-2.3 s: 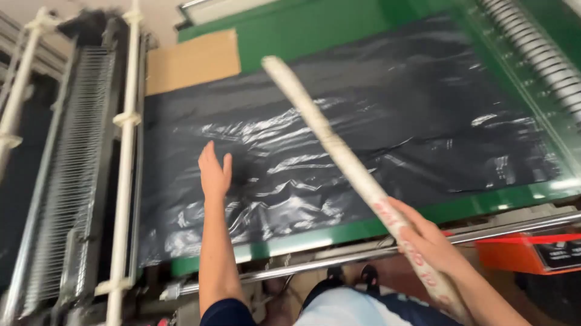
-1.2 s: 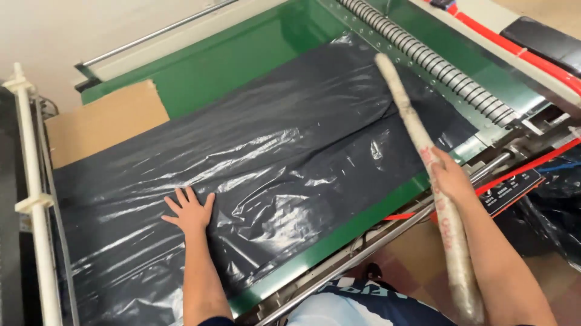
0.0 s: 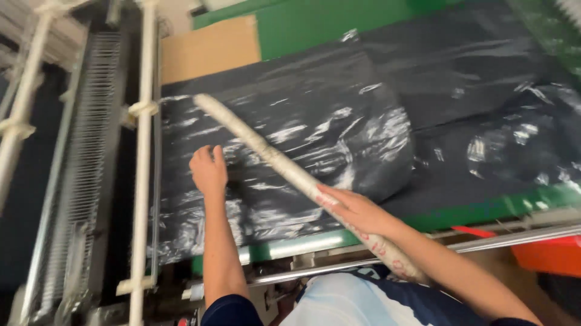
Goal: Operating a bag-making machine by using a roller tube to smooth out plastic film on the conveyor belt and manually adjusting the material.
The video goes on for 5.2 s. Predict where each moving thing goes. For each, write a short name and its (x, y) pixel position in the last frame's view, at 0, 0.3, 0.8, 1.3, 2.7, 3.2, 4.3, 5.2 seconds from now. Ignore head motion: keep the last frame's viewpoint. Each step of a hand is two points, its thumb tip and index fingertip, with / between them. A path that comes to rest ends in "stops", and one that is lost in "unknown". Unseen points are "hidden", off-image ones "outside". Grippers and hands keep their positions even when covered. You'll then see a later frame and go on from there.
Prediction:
white wrapped roller tube with red writing: (301, 181) (479, 175) (497, 166) (260, 196) (395, 154) (255, 205) (364, 154) (424, 170)
black plastic film sheets: (336, 140) (341, 136) (345, 139) (350, 133) (332, 141) (340, 144) (340, 144) (347, 144)
left hand: (217, 147)/(209, 148) (265, 139)/(248, 131) (268, 141)/(251, 131) (182, 153)/(169, 142) (268, 144)/(255, 129) (195, 169)/(188, 159) (249, 142)/(239, 131) (254, 144)/(238, 136)
right hand: (336, 206)/(320, 188) (473, 171)/(470, 148) (502, 166)/(507, 137) (310, 222)/(289, 204) (407, 171)/(401, 138) (295, 228)/(272, 207) (384, 178)/(374, 152) (425, 174)/(425, 160)

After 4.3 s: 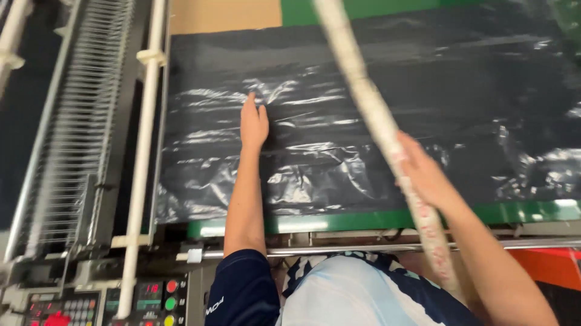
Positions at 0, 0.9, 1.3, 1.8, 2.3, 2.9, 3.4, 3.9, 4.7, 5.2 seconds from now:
white wrapped roller tube with red writing: (386, 134) (438, 160) (464, 150) (523, 156) (310, 120) (556, 161) (508, 185) (482, 158) (417, 140) (418, 141)
black plastic film sheets: (363, 118) (369, 121) (365, 121) (365, 119) (368, 112) (366, 121) (358, 122) (554, 86) stops
left hand: (262, 106)/(252, 94) (266, 110)/(249, 99) (302, 120)/(280, 103) (303, 120)/(282, 102) (213, 80)/(198, 62) (321, 129)/(305, 108) (325, 130)/(307, 108) (318, 116)/(310, 93) (278, 143)/(271, 130) (278, 149)/(275, 134)
right hand: (403, 161)/(396, 133) (439, 164)/(441, 151) (463, 165)/(475, 146) (519, 151)/(531, 135) (350, 175)/(342, 155) (554, 165)/(563, 145) (513, 207)/(511, 182) (487, 201)/(493, 172) (414, 178)/(425, 147) (419, 173)/(427, 148)

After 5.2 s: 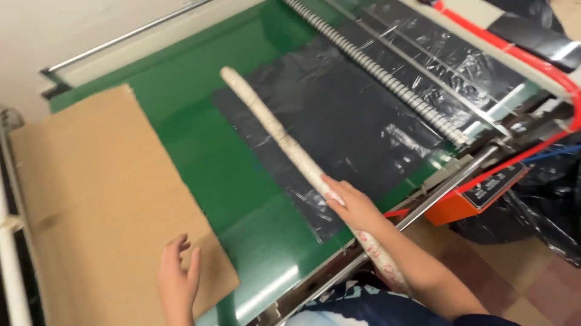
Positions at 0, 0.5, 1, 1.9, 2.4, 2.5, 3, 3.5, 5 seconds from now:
white wrapped roller tube with red writing: (313, 174) (248, 219) (200, 278) (394, 151) (310, 178) (273, 196) (176, 290) (184, 285) (232, 219)
black plastic film sheets: hidden hidden (139, 234) (238, 186) (236, 185) (224, 190) stops
left hand: (196, 250)/(186, 237) (161, 260)/(148, 251) (121, 268)/(105, 265) (280, 250)/(265, 222) (249, 236)/(237, 218) (199, 234)/(184, 220) (81, 292)/(56, 287) (92, 281)/(78, 278) (117, 255)/(98, 249)
right hand: (329, 199)/(323, 175) (288, 238)/(271, 221) (250, 284)/(229, 271) (393, 150)/(391, 134) (326, 194)/(315, 170) (298, 215)/(286, 194) (248, 297)/(221, 286) (247, 292)/(221, 282) (270, 241)/(263, 224)

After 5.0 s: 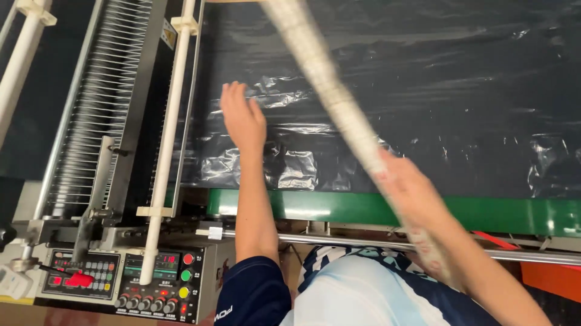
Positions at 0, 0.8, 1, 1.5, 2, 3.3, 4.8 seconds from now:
white wrapped roller tube with red writing: (359, 131) (558, 175) (576, 178) (446, 135) (328, 152) (491, 138) outside
black plastic film sheets: (399, 95) (401, 94) (394, 91) (419, 110) (419, 110) (405, 99) (409, 116)
left hand: (251, 99)/(243, 84) (300, 121)/(286, 105) (302, 120)/(288, 104) (290, 103)/(277, 82) (255, 107)/(245, 92) (307, 118)/(293, 100) (334, 126)/(320, 107)
right hand: (380, 173)/(381, 155) (567, 164)/(575, 149) outside (450, 158)/(450, 132) (354, 184)/(341, 161) (492, 165)/(499, 138) outside

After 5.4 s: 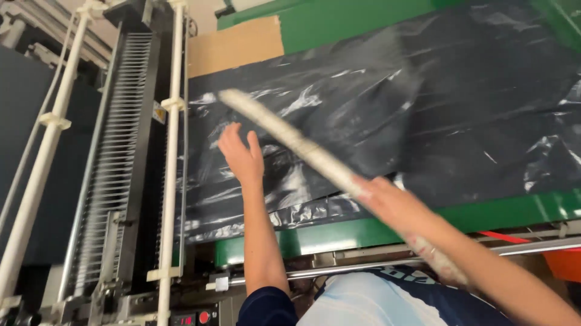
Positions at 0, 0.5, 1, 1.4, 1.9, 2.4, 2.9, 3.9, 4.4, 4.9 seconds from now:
white wrapped roller tube with red writing: (340, 177) (550, 169) (490, 132) (284, 190) (508, 155) (432, 173) (551, 152) (537, 155) (352, 170) (268, 215)
black plastic film sheets: (381, 127) (381, 131) (369, 129) (354, 133) (359, 134) (367, 132) (366, 124) (379, 134) (359, 129) (359, 129)
left hand: (251, 132)/(239, 124) (307, 152)/(290, 139) (302, 150)/(287, 139) (225, 159)/(214, 149) (291, 131)/(277, 123) (326, 131)/(309, 118) (326, 125)/(309, 116) (303, 145)/(287, 135) (257, 156)/(245, 143) (236, 161)/(226, 156)
right hand: (366, 198)/(356, 182) (556, 165)/(558, 150) (500, 157)/(505, 131) (329, 213)/(309, 196) (517, 166)/(515, 140) (435, 179)/(429, 159) (551, 126)/(559, 110) (538, 139)/(546, 117) (376, 197)/(370, 176) (324, 237)/(307, 220)

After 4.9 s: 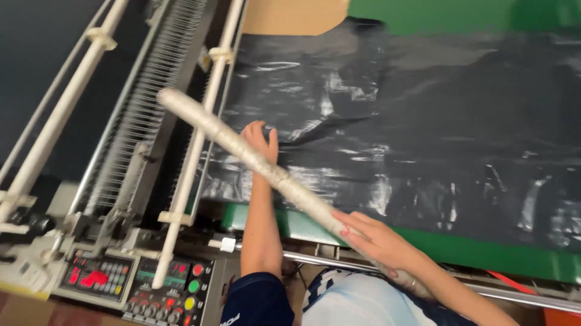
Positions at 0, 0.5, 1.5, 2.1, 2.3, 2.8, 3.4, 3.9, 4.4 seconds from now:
white wrapped roller tube with red writing: (295, 193) outside (310, 169) outside outside outside (339, 168) (373, 167) (390, 163)
black plastic film sheets: (409, 136) (417, 133) (392, 131) (427, 138) (427, 146) (433, 139) (440, 122) stops
left hand: (273, 130)/(264, 123) (333, 155)/(322, 136) (262, 125)/(257, 113) (328, 149)/(315, 129) (339, 155)/(326, 134) (337, 156)/(324, 134) (284, 125)/(269, 112) (297, 131)/(292, 118) (304, 135)/(302, 124)
right hand: (347, 232)/(331, 210) outside (344, 208)/(329, 184) outside outside outside (383, 223)/(369, 199) (391, 219)/(388, 190) (397, 219)/(404, 186)

